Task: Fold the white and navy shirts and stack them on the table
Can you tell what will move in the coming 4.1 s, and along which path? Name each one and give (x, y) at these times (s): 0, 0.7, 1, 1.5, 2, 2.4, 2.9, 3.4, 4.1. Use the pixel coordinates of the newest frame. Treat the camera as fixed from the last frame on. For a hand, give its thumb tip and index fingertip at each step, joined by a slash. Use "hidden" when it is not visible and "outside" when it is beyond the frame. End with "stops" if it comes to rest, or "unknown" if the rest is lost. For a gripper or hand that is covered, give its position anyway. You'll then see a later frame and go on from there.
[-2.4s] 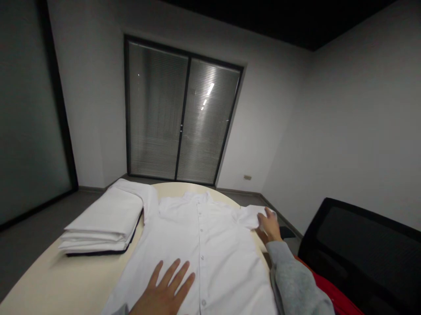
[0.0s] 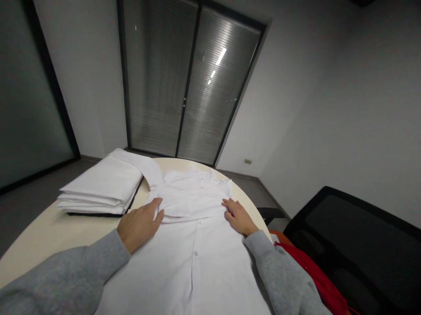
left hand: (162, 211)/(162, 200) (172, 211)/(166, 217) (164, 197)/(158, 201) (175, 229)/(169, 250) (176, 301)/(192, 278) (177, 296)/(194, 273) (180, 300)/(198, 257) (181, 267)/(191, 237) outside
right hand: (227, 213)/(221, 205) (226, 212)/(221, 204) (230, 214)/(223, 203) (237, 211)/(233, 205) (241, 206)/(243, 203) (242, 204)/(245, 207) (219, 195)/(221, 188) (221, 189)/(223, 184) (208, 213)/(207, 200)

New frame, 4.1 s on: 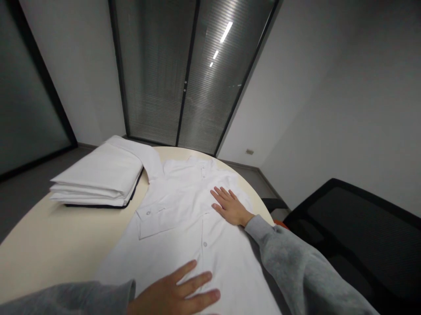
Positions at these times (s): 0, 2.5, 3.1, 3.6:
white button-up shirt: (197, 226) hidden (203, 211) (199, 209)
right hand: (213, 205)/(212, 192) (196, 229)/(191, 209) (239, 191)/(243, 181) (236, 185)/(234, 180)

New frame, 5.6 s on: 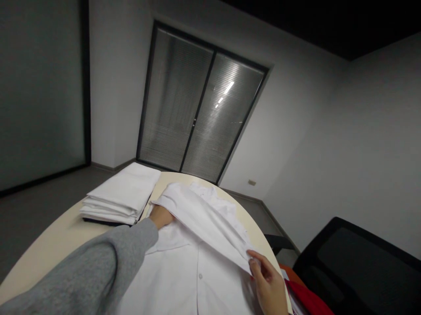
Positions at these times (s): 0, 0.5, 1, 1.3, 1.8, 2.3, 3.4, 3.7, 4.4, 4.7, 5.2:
white button-up shirt: (196, 245) (196, 248) (198, 240) (193, 233) (190, 236) (187, 241) (192, 257) stops
left hand: (177, 210)/(181, 200) (191, 224)/(187, 221) (187, 219)/(186, 207) (187, 218)/(186, 206) (183, 218)/(184, 209) (188, 218)/(185, 209) (162, 264)/(173, 241) outside outside outside outside
right hand: (251, 258)/(248, 254) (245, 265)/(242, 264) (190, 197)/(186, 195) (167, 185)/(170, 183) (163, 184)/(166, 180) (155, 193)/(155, 188) (224, 255)/(221, 238) stops

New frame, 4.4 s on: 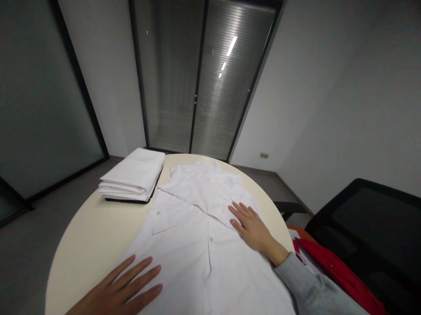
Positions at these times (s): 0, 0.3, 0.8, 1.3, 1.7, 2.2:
white button-up shirt: (205, 226) (205, 226) (205, 226) (205, 226) (205, 226) (209, 212)
left hand: outside/(162, 291) outside/(161, 291) outside/(161, 290) (154, 269)/(168, 243) (201, 167)/(200, 162) (192, 167)/(193, 159)

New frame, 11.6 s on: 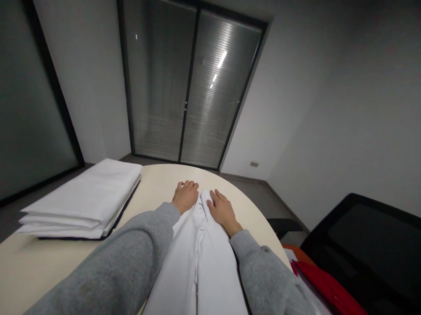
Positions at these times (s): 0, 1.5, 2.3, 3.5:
white button-up shirt: (197, 252) (197, 245) (193, 292) outside
left hand: (197, 191)/(199, 189) (195, 188)/(190, 178) (168, 265)/(175, 265) (168, 292)/(188, 263)
right hand: (209, 201)/(211, 192) (216, 196)/(216, 196) (231, 270)/(221, 263) outside/(223, 298)

